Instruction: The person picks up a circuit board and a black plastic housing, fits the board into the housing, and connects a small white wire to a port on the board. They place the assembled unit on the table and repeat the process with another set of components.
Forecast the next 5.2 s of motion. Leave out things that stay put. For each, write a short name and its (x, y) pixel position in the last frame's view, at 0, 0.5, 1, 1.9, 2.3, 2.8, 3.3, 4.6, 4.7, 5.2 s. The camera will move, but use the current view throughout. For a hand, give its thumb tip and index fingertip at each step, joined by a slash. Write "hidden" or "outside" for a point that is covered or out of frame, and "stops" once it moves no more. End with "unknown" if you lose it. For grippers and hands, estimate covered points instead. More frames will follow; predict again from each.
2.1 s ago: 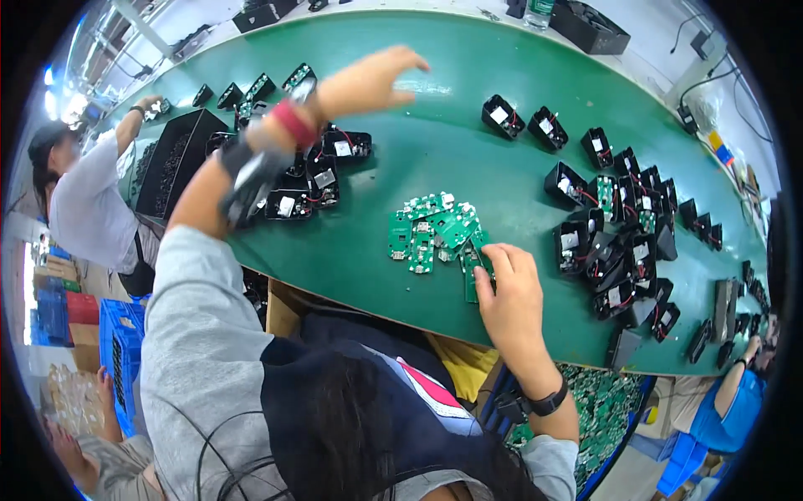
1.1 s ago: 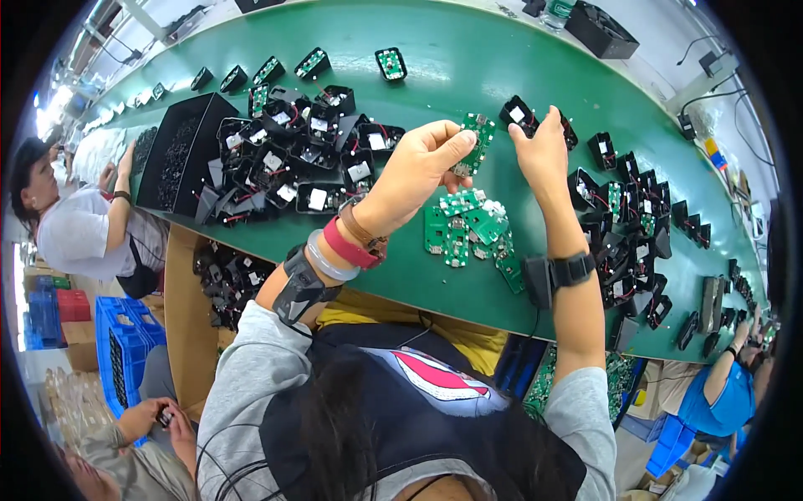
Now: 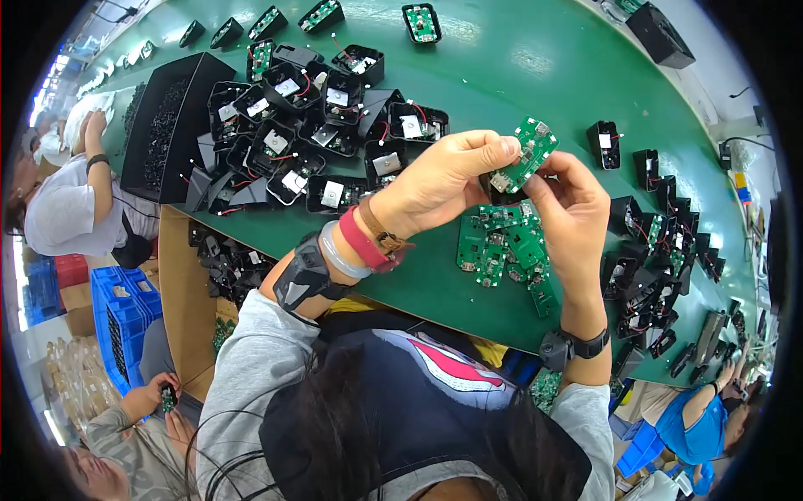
green circuit board: (524, 155) (526, 178) (515, 185) (539, 183) (523, 157) (518, 187) (523, 190) (534, 192) (537, 193) (527, 200)
black plastic housing: (504, 188) (500, 203) (489, 203) (504, 189) (503, 192) (496, 212) (504, 208) (510, 195) stops
left hand: (505, 136)/(521, 152) (514, 161)/(507, 176) (520, 167)/(518, 172) (534, 195)/(542, 165) (497, 142)/(516, 158) (513, 166)/(511, 185) (521, 176)/(518, 185) (531, 244)/(533, 183) (528, 244)/(532, 185) (525, 240)/(532, 195)
right hand: (522, 184)/(525, 159) (533, 187)/(555, 174) (524, 192)/(541, 152) (542, 187)/(559, 176) (541, 187)/(584, 161) (543, 186)/(551, 158) (531, 185)/(530, 176) (544, 205)/(551, 195) (541, 205)/(551, 193) (531, 209)/(545, 186)

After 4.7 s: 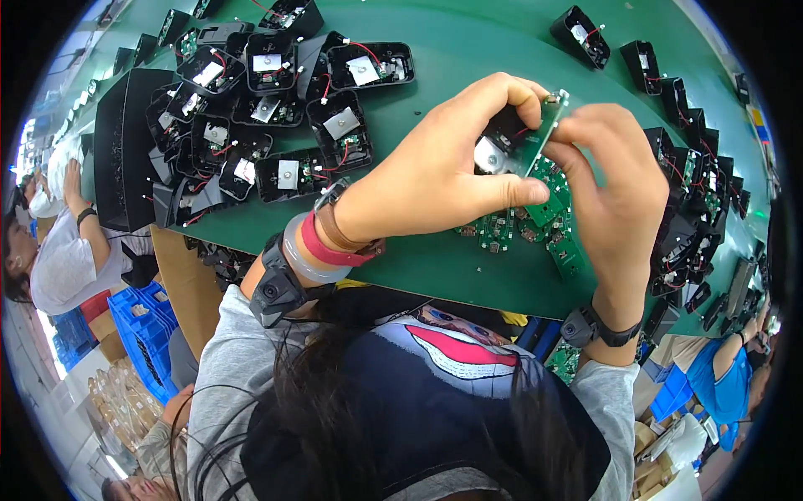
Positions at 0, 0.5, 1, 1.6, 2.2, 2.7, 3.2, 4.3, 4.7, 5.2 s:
green circuit board: (546, 135) (532, 150) (540, 157) (501, 128) (486, 91) outside stops
black plastic housing: (507, 142) (504, 155) (517, 143) (501, 130) (481, 95) outside stops
green circuit board: hidden hidden hidden hidden hidden hidden (571, 177) (568, 172) (572, 94) (526, 108)
black plastic housing: (580, 36) (580, 36) (580, 36) (580, 36) (580, 36) (580, 36) (580, 36) (469, 104) (489, 119) (480, 119)
left hand: (541, 201)/(538, 121) (537, 200)/(540, 135) (533, 261)/(529, 49) (497, 141)/(512, 32) (493, 123)/(449, 2) (472, 86)/(450, 20) (490, 106)/(508, 78) (462, 71)/(490, 40) (460, 65)/(509, 60) (449, 40)/(519, 55)
right hand: (554, 146)/(566, 131) (541, 153)/(556, 121) (542, 139)/(533, 121) (518, 129)/(515, 77) (513, 112)/(497, 46) outside (582, 204)/(597, 171) (574, 186)/(585, 158) (578, 153)/(594, 153) (532, 155)/(532, 146)

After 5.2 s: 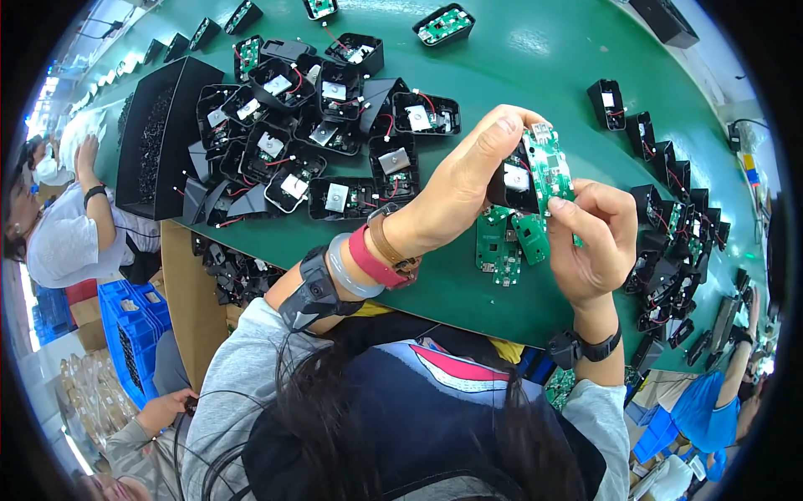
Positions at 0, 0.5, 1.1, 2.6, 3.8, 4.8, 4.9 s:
green circuit board: (548, 169) (567, 180) (546, 175) (543, 182) (546, 186) (554, 189) (546, 182)
black plastic housing: (514, 175) (518, 169) (513, 174) (529, 177) (532, 187) (541, 190) (536, 182)
left hand: (505, 111)/(548, 126) (509, 115)/(545, 126) (510, 117)/(546, 127) (532, 219)/(552, 138) (521, 216)/(558, 148) (530, 220)/(564, 149) (529, 217)/(559, 141)
right hand: (548, 207)/(552, 200) (561, 216)/(573, 216) (543, 214)/(548, 209) (551, 200)/(558, 192) (547, 206)/(554, 198) (551, 197)/(559, 189) (547, 192)/(551, 180)

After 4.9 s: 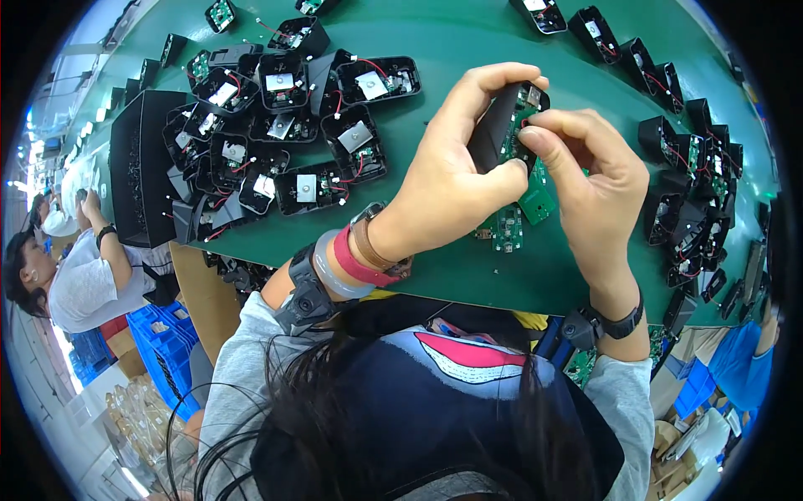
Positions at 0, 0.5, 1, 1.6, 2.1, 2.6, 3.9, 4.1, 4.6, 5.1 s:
green circuit board: (522, 125) (507, 129) (519, 133) (508, 36) outside stops
black plastic housing: (506, 128) (501, 131) (511, 134) (502, 38) outside stops
green circuit board: hidden hidden hidden (584, 183) (584, 183) (584, 183) (538, 112) (534, 116) (555, 121) (556, 131)
black plastic housing: (538, 13) (538, 13) (538, 13) (538, 13) outside (476, 125) (493, 147) (494, 151) (486, 141) (483, 142)
left hand: (517, 171)/(536, 75) (511, 137)/(529, 84) (515, 145)/(536, 97) (480, 100)/(443, 29) (515, 117)/(518, 86) (476, 85)/(528, 95) (524, 130)/(529, 102) (520, 134)/(526, 113) (517, 123)/(523, 93) (525, 123)/(527, 100)
right hand: (534, 139)/(537, 123) (526, 147)/(525, 142) (518, 140)/(527, 106) (532, 68)/(507, 6) outside (621, 119)/(620, 41) (534, 127)/(539, 86) (530, 132)/(532, 90) (563, 134)/(564, 91) (553, 151)/(561, 104)

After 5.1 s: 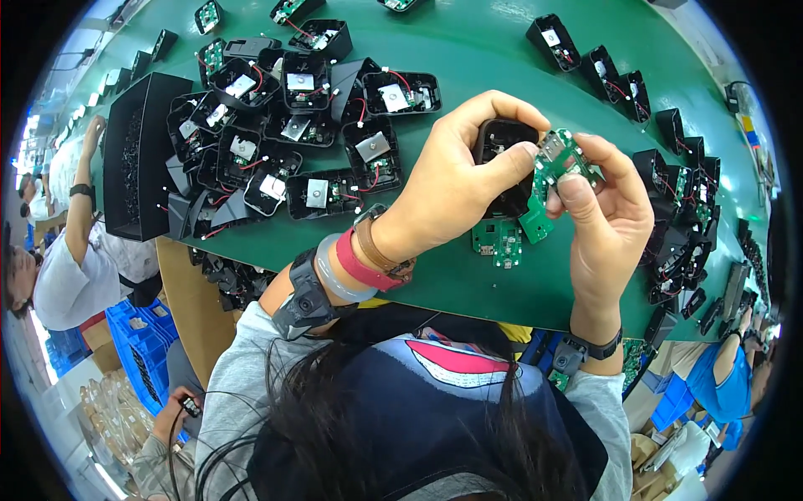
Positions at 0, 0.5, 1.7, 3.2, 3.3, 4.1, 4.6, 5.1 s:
green circuit board: (565, 160) (523, 142) (533, 163) (536, 172) (535, 172) (521, 156) (532, 151) (515, 125)
black plastic housing: (506, 167) (503, 141) (518, 161) (524, 170) (525, 170) (522, 158) (527, 153) (513, 131)
left hand: (540, 151)/(541, 129) (525, 146)/(515, 84) (535, 194)/(552, 120) (557, 224)/(547, 117) (556, 231)/(550, 120) (527, 186)/(551, 103) (531, 181)/(556, 103) (520, 128)/(533, 50)
right hand: (563, 178)/(573, 136) (542, 146)/(538, 132) (546, 177)/(555, 169) (540, 152)/(546, 127) (546, 153)/(552, 133) (533, 184)/(524, 134) (535, 178)/(523, 127) (520, 150)/(515, 99)

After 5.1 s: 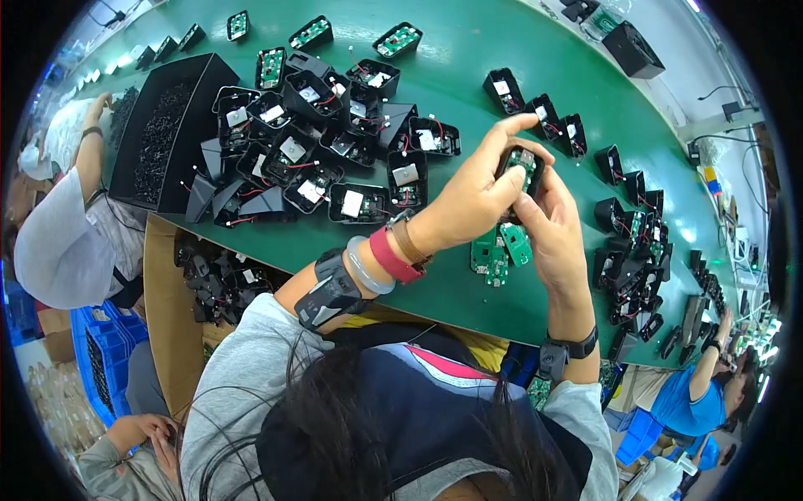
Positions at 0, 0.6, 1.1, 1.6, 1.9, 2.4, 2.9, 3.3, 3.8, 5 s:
green circuit board: (519, 172) (460, 69) (448, 69) (448, 69) (448, 69) (448, 69) (448, 69) (448, 69) (448, 69) hidden
black plastic housing: (518, 175) (460, 70) (448, 71) (448, 71) (448, 71) (448, 71) (448, 71) (448, 71) (448, 71) hidden
black plastic housing: (504, 91) (504, 91) (542, 76) (539, 201) (536, 195) (497, 170) (474, 149) (489, 172) (488, 182) (506, 188)
green circuit board: hidden hidden hidden hidden (549, 235) (548, 231) (531, 183) (530, 189) (526, 191) (534, 196)
left hand: (520, 176)/(535, 122) (505, 169)/(501, 126) (547, 208)/(561, 188) (522, 157)/(545, 181) (528, 162)/(547, 187) (495, 154)/(509, 155) (461, 141)/(492, 147) (502, 164)/(511, 163) (500, 180)/(523, 161) (527, 190)/(535, 172)
right hand: (518, 191)/(516, 156) (471, 67)/(450, 61) (541, 99)/(542, 56) (546, 197)/(530, 191) (550, 166)/(551, 140) (551, 236)/(560, 227) (542, 197)/(534, 168) (543, 187)/(562, 191) (517, 196)/(551, 180) (543, 196)/(534, 160)

